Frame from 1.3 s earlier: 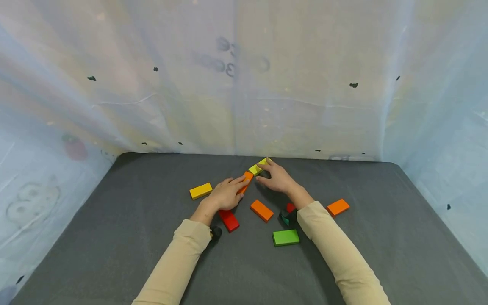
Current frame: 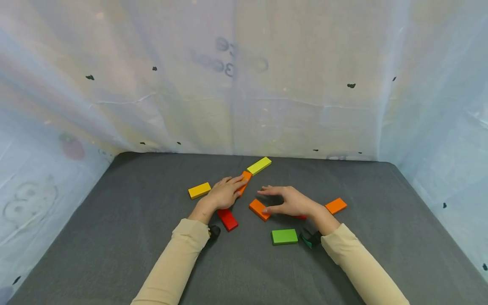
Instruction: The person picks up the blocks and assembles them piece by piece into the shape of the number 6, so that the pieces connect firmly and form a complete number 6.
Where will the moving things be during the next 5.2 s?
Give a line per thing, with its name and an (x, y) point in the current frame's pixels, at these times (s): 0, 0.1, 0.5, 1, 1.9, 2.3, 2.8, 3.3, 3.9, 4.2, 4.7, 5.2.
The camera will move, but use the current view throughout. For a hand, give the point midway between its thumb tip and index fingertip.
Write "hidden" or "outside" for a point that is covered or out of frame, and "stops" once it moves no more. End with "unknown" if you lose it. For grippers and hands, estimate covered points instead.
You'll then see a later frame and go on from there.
orange block: (260, 209) (260, 209) (260, 209) (258, 203) (255, 198) stops
right hand: (258, 203) (259, 206) (258, 212) (257, 206) (254, 197) (252, 195) (251, 198) (256, 198) (272, 206) (278, 208) (285, 210) (289, 212)

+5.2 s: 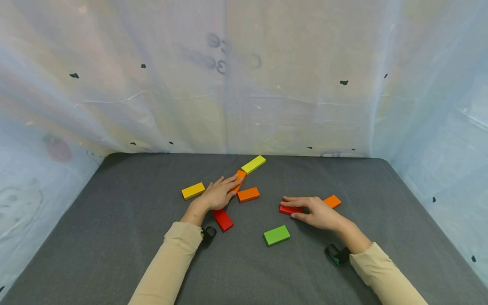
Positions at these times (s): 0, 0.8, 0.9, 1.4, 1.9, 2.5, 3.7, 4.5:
red block: (291, 208) (286, 201) (284, 200) (275, 195) (271, 195) stops
right hand: (284, 210) (279, 201) (278, 200) (269, 195) (264, 196) (264, 195) (283, 193) unknown

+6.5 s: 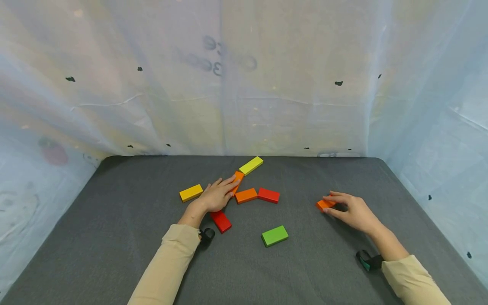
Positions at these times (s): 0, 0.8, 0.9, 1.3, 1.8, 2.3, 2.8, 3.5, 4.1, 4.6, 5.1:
orange block: (326, 203) (324, 202) (322, 202) (316, 202) (308, 203) (298, 205) (293, 207) (286, 210) stops
right hand: (323, 206) (320, 206) (320, 206) (314, 208) (306, 210) (295, 211) (290, 214) (283, 215) stops

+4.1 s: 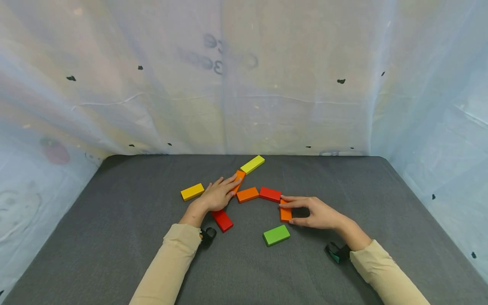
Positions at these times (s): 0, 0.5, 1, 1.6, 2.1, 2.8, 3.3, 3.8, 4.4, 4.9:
right hand: (282, 215) (282, 215) (282, 216) (282, 219) (276, 230) (273, 236) (271, 232) (273, 226) (280, 217) (280, 218)

